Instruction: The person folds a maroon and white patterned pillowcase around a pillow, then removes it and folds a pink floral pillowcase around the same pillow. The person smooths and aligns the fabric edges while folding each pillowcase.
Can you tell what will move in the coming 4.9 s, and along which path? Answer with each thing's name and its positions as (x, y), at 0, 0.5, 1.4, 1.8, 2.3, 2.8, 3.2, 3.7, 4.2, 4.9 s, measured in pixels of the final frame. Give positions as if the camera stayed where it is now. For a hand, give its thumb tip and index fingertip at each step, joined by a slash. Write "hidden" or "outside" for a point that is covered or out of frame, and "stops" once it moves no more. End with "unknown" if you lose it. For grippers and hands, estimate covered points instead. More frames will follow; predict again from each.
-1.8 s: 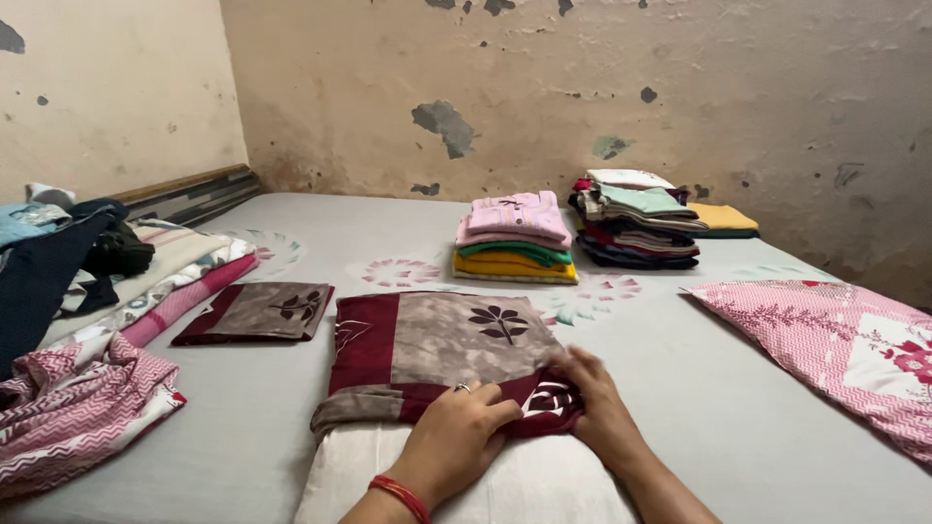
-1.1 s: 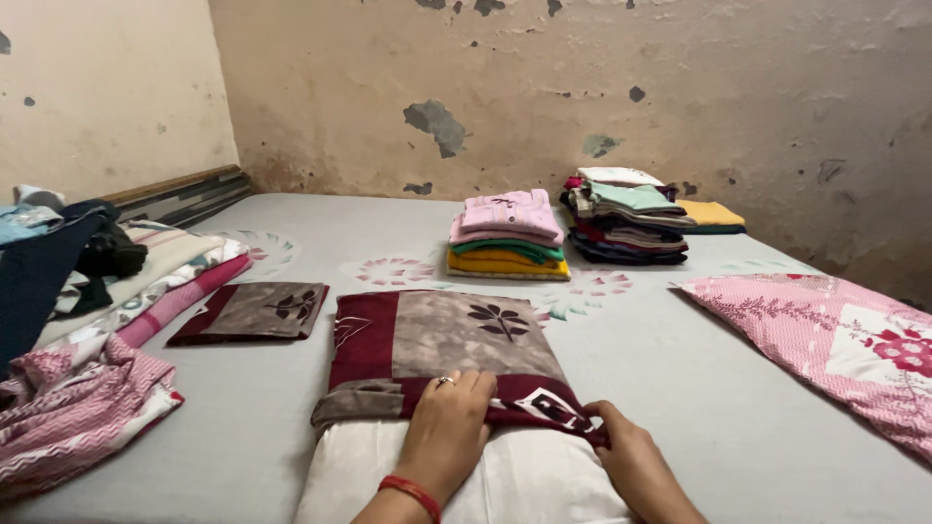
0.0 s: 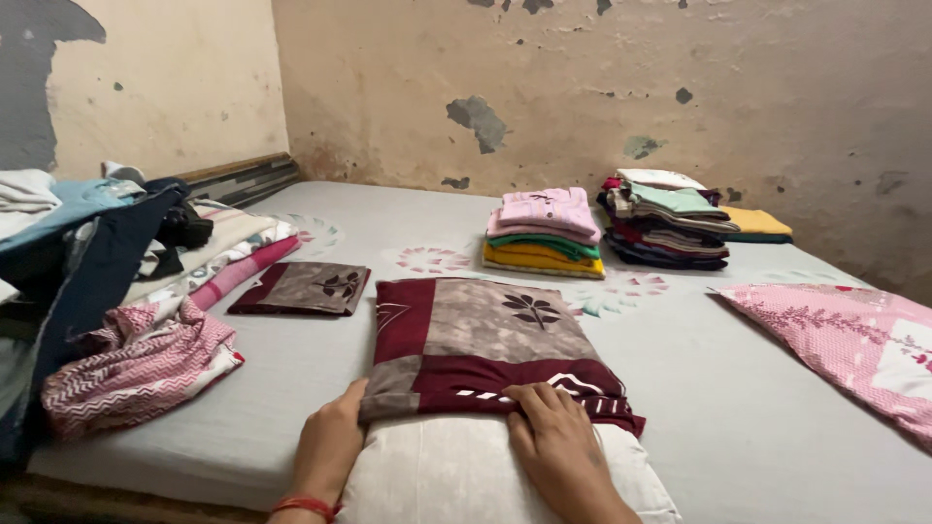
maroon and grey patterned pillowcase: (484, 346) (484, 355) (480, 356) (482, 363) (470, 356) (471, 365) (480, 374) (491, 375) (508, 338) (527, 331)
white pillow: (473, 473) (468, 487) (476, 512) (481, 514) (525, 505) (537, 508) (526, 522) (514, 513) (513, 443) (536, 434)
left hand: (354, 413)/(368, 379) (363, 427)/(366, 396) (363, 423)/(353, 433) (367, 487)/(349, 479) (525, 447)/(510, 396) (529, 446)/(525, 409) (523, 455)/(520, 414) (410, 377)/(388, 369) (430, 338)/(416, 300) (451, 380)/(423, 339)
right hand: (512, 417)/(509, 389) (509, 424)/(509, 398) (504, 428)/(510, 393) (508, 430)/(512, 397) (560, 398)/(552, 382) (622, 430)/(620, 414) (646, 492)/(648, 485) (655, 404)/(642, 411) (596, 326)/(595, 304) (637, 368)/(641, 357)

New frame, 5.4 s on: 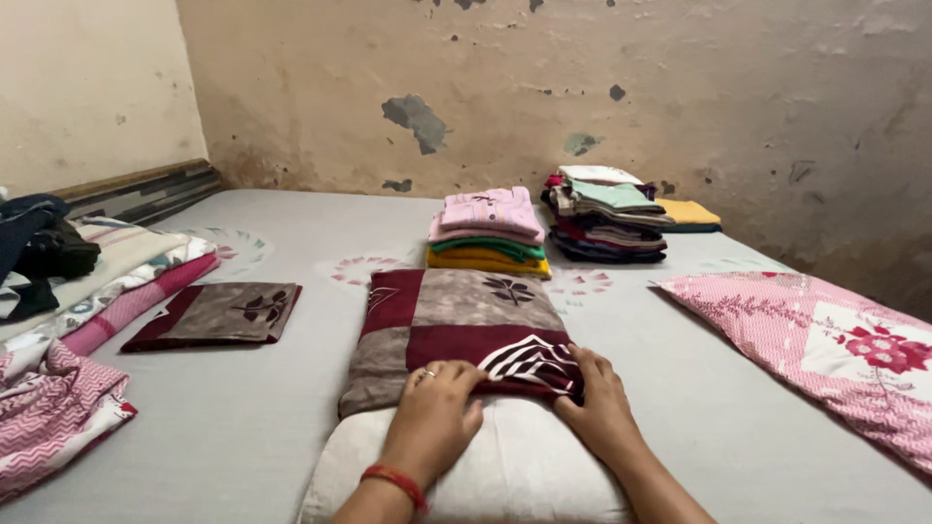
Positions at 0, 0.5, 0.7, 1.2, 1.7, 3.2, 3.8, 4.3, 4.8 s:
maroon and grey patterned pillowcase: (460, 335) (461, 340) (463, 341) (470, 350) (471, 354) (469, 358) (454, 337) (451, 315) (453, 321)
white pillow: (495, 463) (489, 469) (484, 469) (489, 477) (451, 481) (454, 486) hidden hidden hidden
left hand: (480, 405)/(483, 375) (460, 408)/(465, 370) (460, 396)/(468, 384) (440, 424)/(431, 410) (394, 424)/(402, 414) (341, 455)/(348, 432) (420, 323)/(417, 303) (428, 283)/(423, 271) (420, 277)/(415, 288)
right hand: (560, 401)/(573, 344) (601, 432)/(599, 420) (604, 441)/(602, 425) (608, 440)/(605, 430) (476, 460)/(478, 428) (489, 424)/(490, 409) (486, 325)/(489, 320) (483, 290)/(484, 275) (496, 290)/(499, 292)

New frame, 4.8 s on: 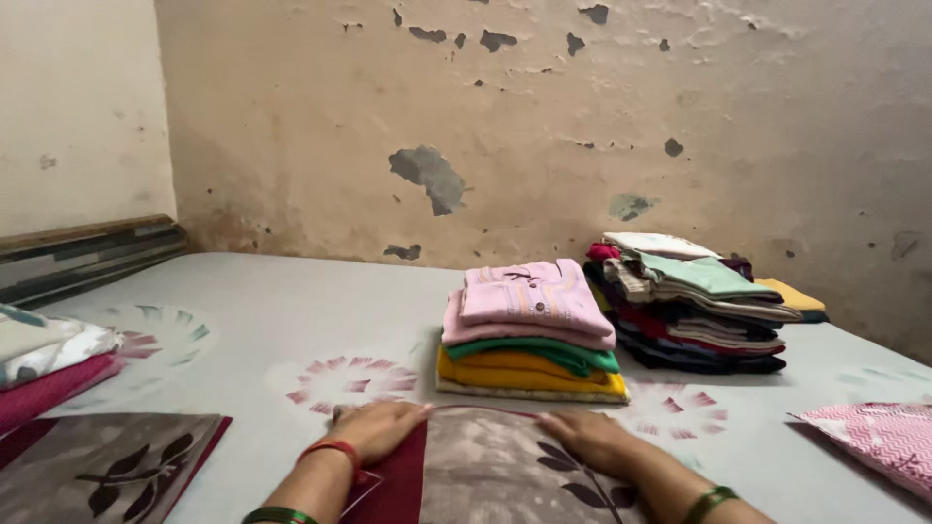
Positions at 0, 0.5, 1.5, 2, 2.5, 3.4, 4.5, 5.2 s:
maroon and grey patterned pillowcase: (481, 473) (490, 492) outside outside outside outside outside outside
left hand: (431, 404)/(421, 414) (348, 443)/(336, 421) outside outside unknown
right hand: (547, 417)/(547, 414) (625, 460)/(624, 437) outside outside outside outside outside outside

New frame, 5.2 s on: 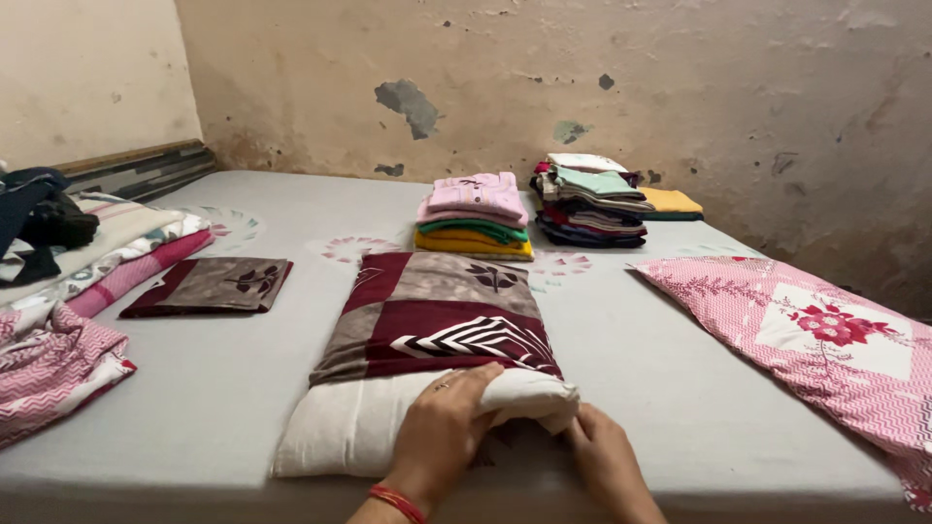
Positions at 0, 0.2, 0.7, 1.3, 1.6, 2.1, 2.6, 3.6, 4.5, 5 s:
maroon and grey patterned pillowcase: (440, 320) (443, 318) (447, 326) (447, 330) (457, 339) (455, 343) (461, 336) (459, 348) (452, 360) (455, 361)
white pillow: (400, 419) (398, 418) (410, 423) (408, 425) (431, 438) (478, 444) (467, 435) (524, 447) (478, 464) hidden
left hand: (499, 410)/(497, 368) (498, 410)/(501, 369) (505, 440)/(511, 406) (509, 412)/(477, 380) (306, 350)/(333, 342) (321, 403)/(310, 378) (335, 359)/(341, 359) (339, 458)/(315, 462) (370, 452)/(371, 443) (373, 475)/(363, 467)
right hand: (564, 417)/(558, 416) (560, 429)/(549, 434) (591, 459)/(588, 463) (608, 461)/(604, 491) (525, 442)/(533, 449) (383, 483)/(366, 403) (371, 465)/(362, 393) (399, 438)/(417, 427) (592, 446)/(576, 428) (589, 483)/(581, 472)

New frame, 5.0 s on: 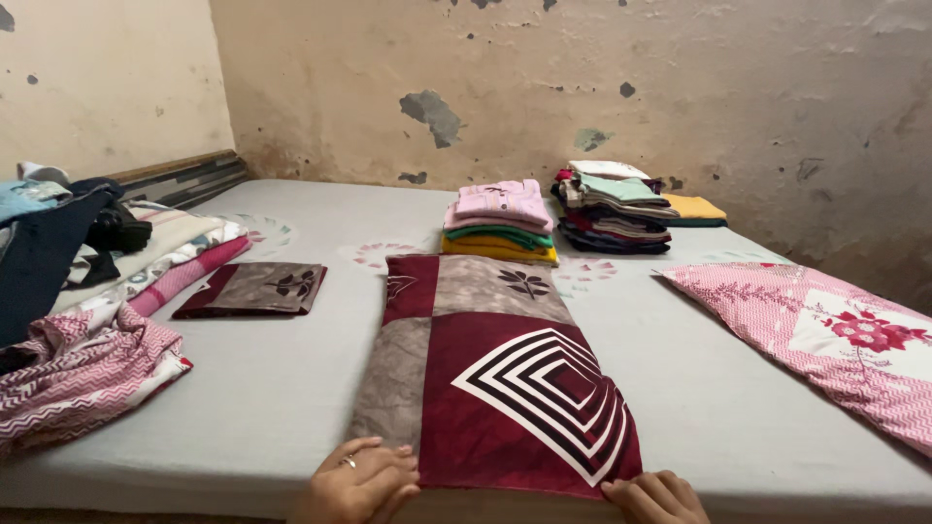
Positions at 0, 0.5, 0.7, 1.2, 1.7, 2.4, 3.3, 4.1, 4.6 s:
maroon and grey patterned pillowcase: (488, 371) (495, 376) (502, 358) (493, 261) (514, 334) (515, 334) (512, 332) (508, 308) (506, 313)
white pillow: hidden hidden hidden hidden (480, 414) (510, 434) hidden hidden hidden
left hand: (412, 483)/(403, 475) (405, 400)/(402, 413) (430, 343)/(424, 338) (642, 254)/(641, 247) (678, 479)/(667, 437) (433, 410)/(409, 369) (465, 344)/(460, 339) (471, 334)/(478, 313) (502, 283)/(496, 275)
right hand: (624, 495)/(615, 484) (537, 492)/(545, 382) (552, 446)/(556, 361) (544, 372)/(551, 357) (531, 428)/(523, 414) (611, 436)/(622, 396) (583, 352)/(591, 359) (533, 309)/(524, 298) (511, 281)/(511, 281)

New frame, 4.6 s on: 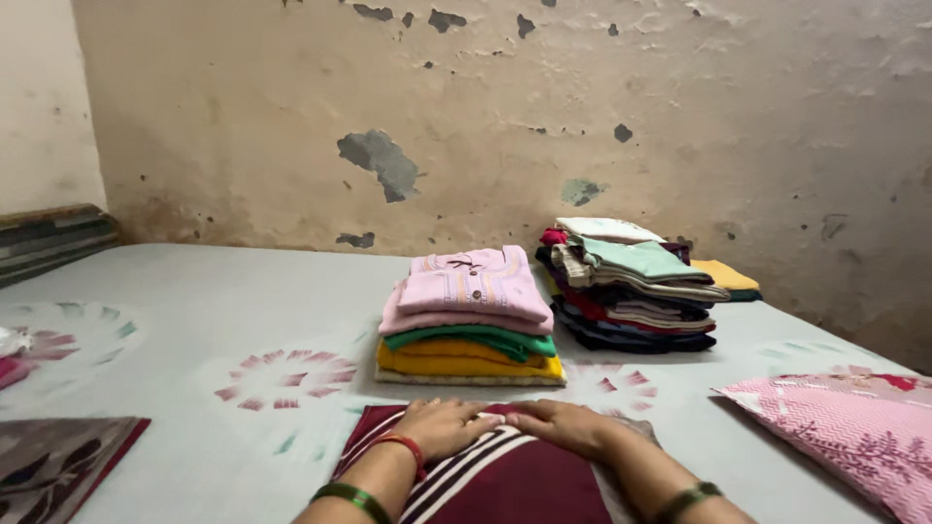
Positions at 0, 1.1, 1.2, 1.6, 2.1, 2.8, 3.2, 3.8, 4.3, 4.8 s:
maroon and grey patterned pillowcase: (502, 480) outside outside outside outside outside outside hidden outside hidden
left hand: (496, 427)/(483, 401) (430, 473)/(415, 407) outside/(495, 491) outside outside outside unknown
right hand: (512, 424)/(509, 410) (602, 478)/(602, 438) outside outside outside outside outside unknown

